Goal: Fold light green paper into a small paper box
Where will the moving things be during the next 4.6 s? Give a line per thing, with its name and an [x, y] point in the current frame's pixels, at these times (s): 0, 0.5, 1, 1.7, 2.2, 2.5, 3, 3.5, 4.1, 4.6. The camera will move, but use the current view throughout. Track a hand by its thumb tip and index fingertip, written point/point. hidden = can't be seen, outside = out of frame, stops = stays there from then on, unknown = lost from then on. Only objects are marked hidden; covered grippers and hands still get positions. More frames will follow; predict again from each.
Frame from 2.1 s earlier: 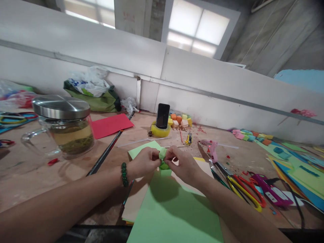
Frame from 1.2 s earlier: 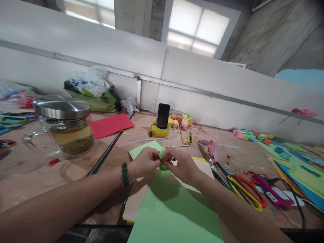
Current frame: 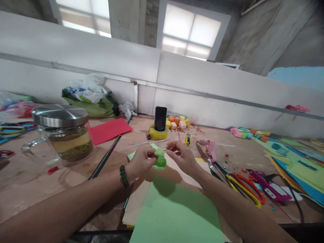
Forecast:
small light green paper box: [160, 159] [160, 162] [158, 156] [157, 162] [160, 165] [159, 165] [160, 164] [161, 167] [161, 163] [161, 164]
left hand: [156, 158]/[160, 162] [157, 163]/[164, 161] [160, 153]/[164, 153] [165, 162]/[166, 168] unknown
right hand: [166, 152]/[166, 150] [166, 161]/[163, 164] [173, 147]/[168, 150] [162, 162]/[161, 159] [165, 160]/[162, 161] [161, 159]/[160, 156] [164, 163]/[161, 163] [163, 156]/[162, 162] [162, 158]/[162, 160] [165, 160]/[162, 162]

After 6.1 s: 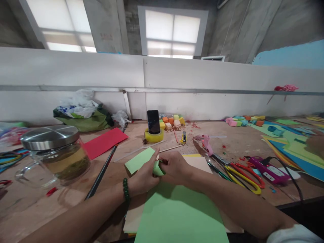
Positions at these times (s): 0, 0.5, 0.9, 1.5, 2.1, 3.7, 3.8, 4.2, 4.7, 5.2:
small light green paper box: [158, 168] [157, 166] [157, 166] [157, 166] [154, 160] [189, 152] [192, 158] stops
large light green paper sheet: [180, 214] [180, 214] [180, 214] [180, 214] [180, 214] [180, 214] [180, 214] [174, 207] [169, 205] [163, 183]
left hand: [156, 179]/[158, 146] [157, 176]/[158, 145] [157, 175]/[158, 146] [156, 175]/[158, 145] [157, 170]/[157, 145] [168, 215]/[174, 177] outside/[181, 196] [148, 234]/[169, 205] [166, 223]/[171, 234] [151, 197]/[150, 209]
right hand: [162, 165]/[163, 169] [162, 164]/[161, 165] [161, 164]/[163, 167] [162, 162]/[162, 167] [155, 164]/[157, 167] [188, 151]/[193, 155] [192, 156]/[196, 157] outside/[184, 201] [198, 221]/[196, 228] [184, 183]/[185, 180]

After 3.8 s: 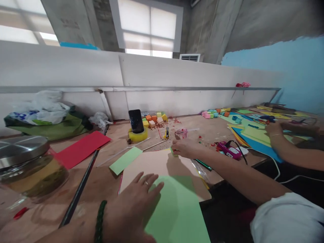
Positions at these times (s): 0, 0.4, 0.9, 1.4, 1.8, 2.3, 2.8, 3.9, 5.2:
large light green paper sheet: [173, 208] [156, 194] [151, 193] [147, 185] [147, 184] [148, 186] [147, 187] [149, 192] [140, 182]
left hand: [153, 238]/[164, 185] [137, 224]/[155, 195] [153, 210]/[157, 218] [139, 192]/[138, 203] [137, 196]/[136, 205] [138, 199]/[136, 209] [138, 199]/[137, 208] [137, 202]/[137, 191] [141, 159]/[137, 165]
right hand: [174, 149]/[176, 150] [191, 228]/[168, 189] [178, 201]/[177, 207] [167, 174]/[168, 171] [160, 179]/[166, 174] [157, 178]/[158, 175] [148, 177]/[150, 170] [149, 185]/[143, 177] [142, 168]/[156, 166]

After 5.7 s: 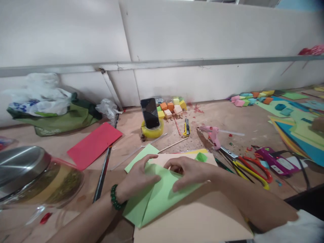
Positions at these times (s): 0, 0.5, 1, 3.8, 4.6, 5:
large light green paper sheet: [159, 196] [160, 197] [159, 199] [168, 197] [165, 199] [160, 197]
left hand: [160, 178]/[159, 159] [163, 176]/[160, 176] [164, 175]/[160, 180] unknown
right hand: [166, 185]/[172, 179] [169, 185]/[173, 183] [169, 185]/[172, 184] [217, 175]/[217, 158] [208, 172]/[211, 157] [208, 172]/[212, 156]

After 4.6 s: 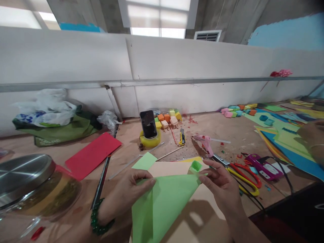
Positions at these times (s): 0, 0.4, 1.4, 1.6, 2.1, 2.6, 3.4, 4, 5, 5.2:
large light green paper sheet: [163, 202] [158, 199] [159, 206] [159, 206] [161, 205] [160, 197] [153, 209] [155, 210] [159, 212] [163, 209]
left hand: [158, 180]/[153, 192] [157, 181]/[149, 193] [158, 183]/[150, 189] [157, 183]/[150, 188] [155, 182]/[150, 190] [152, 182]/[147, 192] [153, 183]/[154, 192] [153, 183]/[153, 181] [161, 196]/[172, 194] [167, 198]/[181, 195]
right hand: [200, 175]/[203, 162] [200, 175]/[204, 162] [199, 173]/[200, 164] [198, 174]/[201, 164] [200, 176]/[203, 165] [200, 177]/[203, 166] [191, 184]/[188, 179] [191, 185]/[187, 182] [193, 185]/[192, 188] [193, 185]/[193, 190]

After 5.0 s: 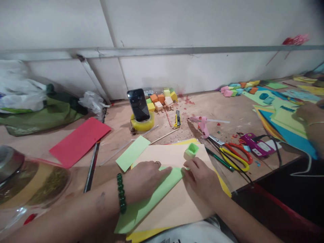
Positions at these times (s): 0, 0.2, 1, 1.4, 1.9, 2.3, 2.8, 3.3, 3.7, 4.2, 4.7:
large light green paper sheet: [152, 192] [156, 189] [147, 187] [148, 189] [149, 189] [148, 191] [153, 181] [155, 181] [156, 185] [152, 190] [168, 214]
left hand: [154, 179]/[165, 176] [161, 180]/[174, 175] [160, 191]/[178, 180] [150, 221]/[162, 202] outside/[144, 227] outside/[146, 227] [158, 230]/[152, 200] [144, 242]/[145, 216] [134, 218]/[132, 194] [109, 210]/[119, 205] outside/[151, 233]
right hand: [186, 166]/[185, 168] [186, 167]/[187, 171] [190, 180]/[183, 178] [193, 178]/[184, 178] [195, 178]/[187, 181] [188, 175]/[181, 176] [190, 180]/[183, 181] [203, 181]/[189, 179] [207, 175]/[197, 174] [182, 178]/[173, 166] [187, 189]/[174, 188]

